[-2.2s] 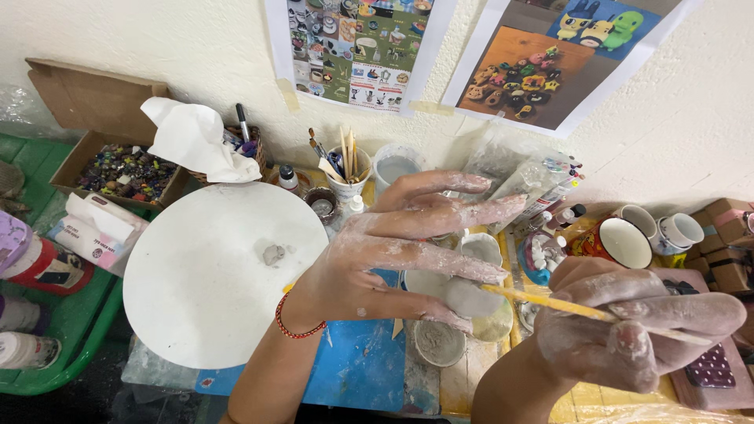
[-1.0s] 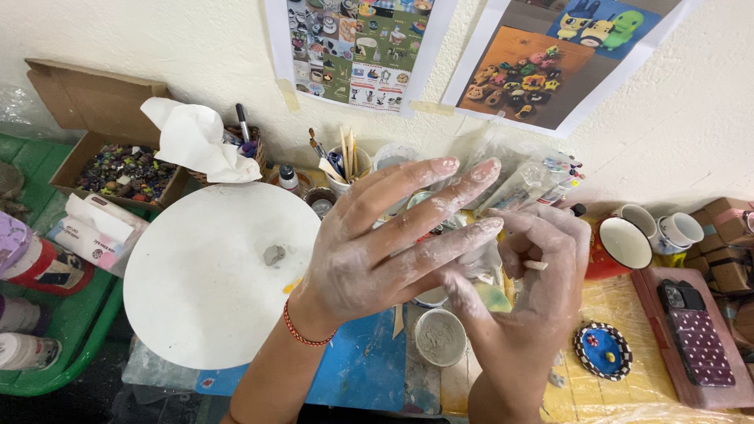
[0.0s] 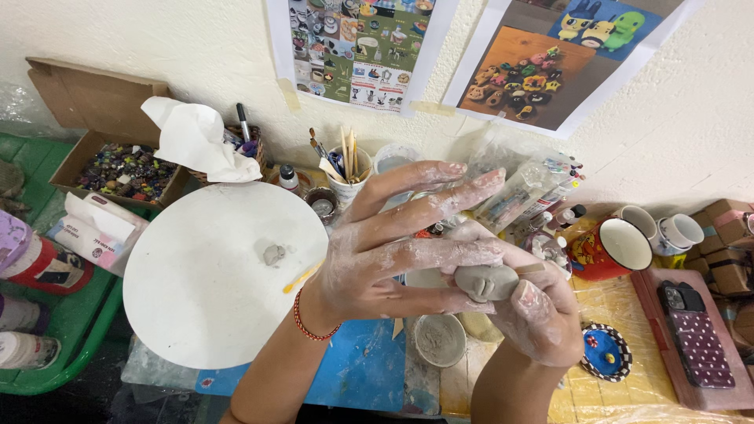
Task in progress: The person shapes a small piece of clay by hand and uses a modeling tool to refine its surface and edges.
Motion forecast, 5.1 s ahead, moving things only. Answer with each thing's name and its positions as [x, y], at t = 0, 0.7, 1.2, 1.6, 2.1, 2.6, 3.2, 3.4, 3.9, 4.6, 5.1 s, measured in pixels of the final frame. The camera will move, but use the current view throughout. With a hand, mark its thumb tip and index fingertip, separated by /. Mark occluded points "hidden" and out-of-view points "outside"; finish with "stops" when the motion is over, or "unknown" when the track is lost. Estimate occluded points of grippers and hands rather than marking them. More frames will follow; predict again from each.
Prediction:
small round gray clay piece: [487, 281] [484, 288] [416, 307] [446, 284] [464, 222] [263, 239] [282, 253] [288, 259] [294, 285] [286, 297] [279, 306]
yellow modeling tool with clay-coated end: [530, 269] [578, 278] [613, 284] [649, 254] [524, 289] [473, 284] [420, 279] [403, 277] [384, 258] [376, 268] [399, 275]
left hand: [479, 309]/[477, 250] [479, 317]/[483, 256] [384, 346]/[431, 284] [422, 316]/[456, 254] [443, 264]/[452, 197] [271, 259]/[267, 204] [292, 279]/[281, 232] [300, 287]/[288, 244] [303, 312]/[295, 270] [293, 322]/[289, 283] [284, 332]/[282, 291]
right hand: [528, 298]/[461, 265] [544, 290]/[468, 251] [686, 316]/[627, 268] [716, 310]/[659, 277] [530, 282]/[515, 271] [372, 232]/[374, 220] [374, 221]/[368, 217] [420, 264]/[402, 264] [393, 255]/[397, 261] [380, 267]/[388, 271] [406, 271]/[412, 279]

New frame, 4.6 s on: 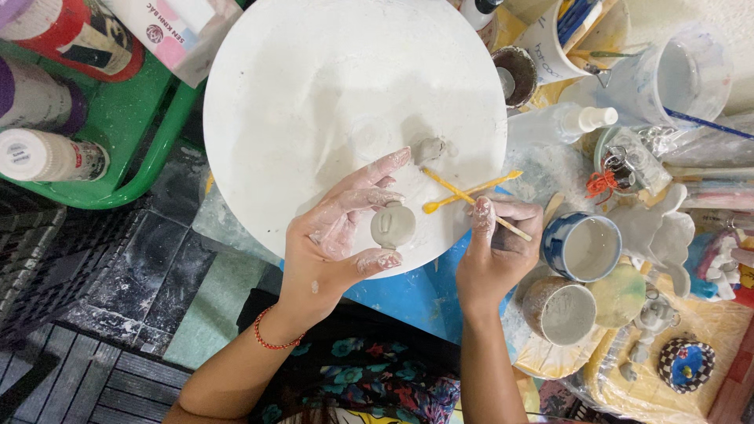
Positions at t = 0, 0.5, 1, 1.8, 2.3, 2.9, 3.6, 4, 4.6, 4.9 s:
small round gray clay piece: [392, 225] [378, 234] [364, 240] [355, 244] [358, 243] [352, 240] [347, 237] [351, 222] [360, 244] [359, 271]
yellow modeling tool with clay-coated end: [476, 204] [500, 218] [481, 216] [455, 201] [444, 213] [425, 230] [432, 215] [451, 213] hidden hidden
left hand: [398, 261]/[396, 207] [385, 271]/[383, 214] [373, 275]/[368, 221] [362, 275]/[359, 225] [366, 274]/[359, 226] [360, 271]/[352, 223] [359, 268]/[348, 221] [358, 251]/[355, 206] [364, 264]/[363, 222] [362, 291]/[359, 251]
right hand: [482, 204]/[492, 211] [512, 216]/[515, 228] [491, 215]/[497, 224] [463, 202]/[470, 209] [452, 214]/[461, 220] [437, 241]/[445, 243] [442, 225]/[453, 227] [460, 219]/[455, 216] [399, 237]/[398, 224] [387, 265]/[388, 261]

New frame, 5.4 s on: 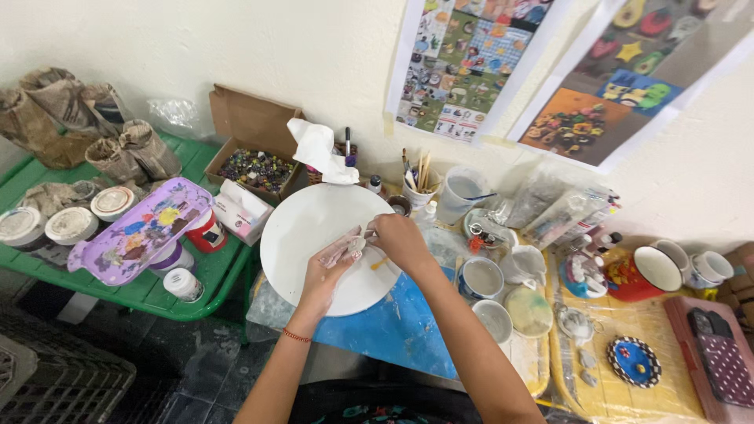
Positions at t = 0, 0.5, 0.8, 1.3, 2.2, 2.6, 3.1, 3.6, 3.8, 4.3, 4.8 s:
small round gray clay piece: [356, 245] [354, 239] [351, 240] [349, 237] [425, 247] [449, 248] [448, 247] [479, 278] [500, 299] [497, 284] [527, 311]
left hand: [354, 258]/[357, 236] [355, 248]/[359, 233] [350, 247]/[356, 234] [348, 246]/[353, 231] [427, 264]/[433, 234] [452, 266]/[459, 231] [450, 263]/[461, 229] [472, 298]/[498, 263] [489, 319]/[516, 285] [480, 295]/[524, 271] [512, 330]/[559, 286]
right hand: [369, 244]/[369, 237] [368, 245]/[369, 239] [364, 246]/[369, 237] [363, 243]/[363, 239] [500, 233]/[502, 225] [497, 222]/[500, 217] [500, 219]/[504, 213] [532, 260]/[535, 247] [544, 271]/[552, 257] [554, 264]/[557, 247] outside/[688, 331]

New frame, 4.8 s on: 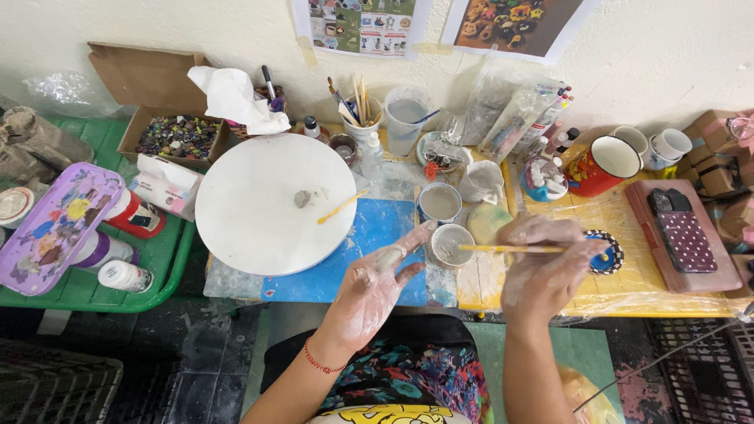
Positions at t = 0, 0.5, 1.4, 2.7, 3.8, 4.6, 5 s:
small round gray clay piece: [386, 260] [411, 281] [413, 291] [409, 288] [415, 302] [416, 290] [413, 285]
yellow modeling tool with clay-coated end: [524, 249] [522, 247] [531, 262] [522, 276] [526, 281] [523, 264] [510, 254]
left hand: [365, 272]/[419, 238] [388, 295]/[433, 270] [393, 309]/[434, 277] [390, 305]/[433, 271] [398, 323]/[437, 288] [399, 309]/[436, 274] [396, 303]/[434, 272]
right hand: [592, 248]/[529, 244] [530, 238]/[533, 246] [529, 251]/[541, 253] [522, 271]/[535, 268] [522, 266]/[537, 273] [518, 250]/[525, 258] [516, 243]/[516, 252]

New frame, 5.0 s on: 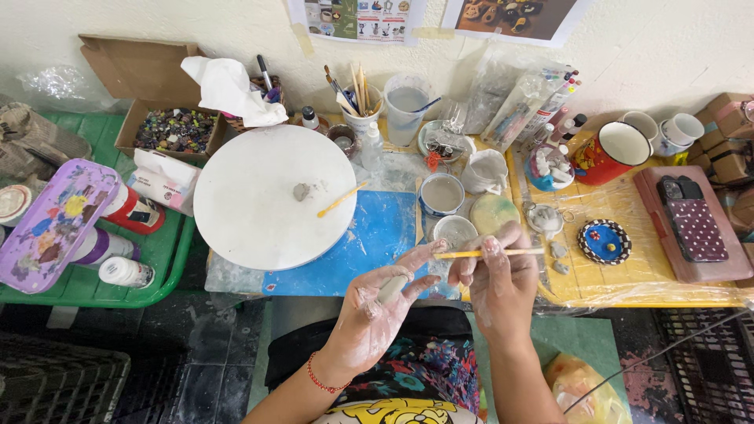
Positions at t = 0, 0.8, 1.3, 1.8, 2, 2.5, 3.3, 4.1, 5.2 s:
small round gray clay piece: [391, 289] [391, 293] [393, 296] [387, 294] [391, 297] [386, 301] [392, 301] [395, 308] [389, 301]
yellow modeling tool with clay-coated end: [489, 253] [502, 274] [502, 273] [515, 280] [501, 284] [493, 268] [496, 281] [504, 265] [510, 246]
left hand: [375, 307]/[411, 275] [374, 308]/[412, 276] [377, 315]/[416, 284] [374, 313]/[409, 278] [373, 319]/[412, 281] [367, 318]/[406, 283] [374, 324]/[413, 285] [377, 334]/[416, 293] [370, 322]/[410, 286]
right hand: [493, 242]/[495, 251] [493, 267]/[507, 267] [491, 262]/[509, 265] [506, 271]/[524, 270] [493, 279]/[510, 275] [496, 265]/[500, 265] [500, 283]/[508, 274] [513, 255]/[519, 263] [502, 240]/[512, 243]

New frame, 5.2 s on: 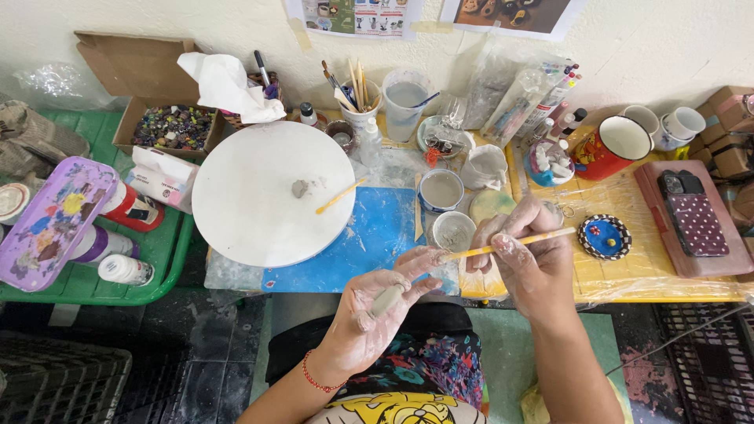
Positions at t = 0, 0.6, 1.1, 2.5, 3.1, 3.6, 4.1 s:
small round gray clay piece: [385, 300] [382, 308] [391, 314] [384, 311] [388, 318] [378, 310] [380, 316]
yellow modeling tool with clay-coated end: [508, 245] [522, 253] [507, 259] [497, 297] [496, 280] [484, 267] [483, 265]
left hand: [366, 322]/[407, 286] [361, 328]/[406, 292] [367, 338]/[413, 296] [364, 334]/[405, 293] [369, 349]/[411, 301] [355, 334]/[398, 291] [358, 338]/[402, 299]
right hand: [500, 239]/[510, 241] [519, 250]/[525, 247] [514, 250]/[516, 255] [495, 307]/[511, 285] [506, 281]/[505, 275] [499, 267]/[492, 267] [494, 259]/[489, 265]

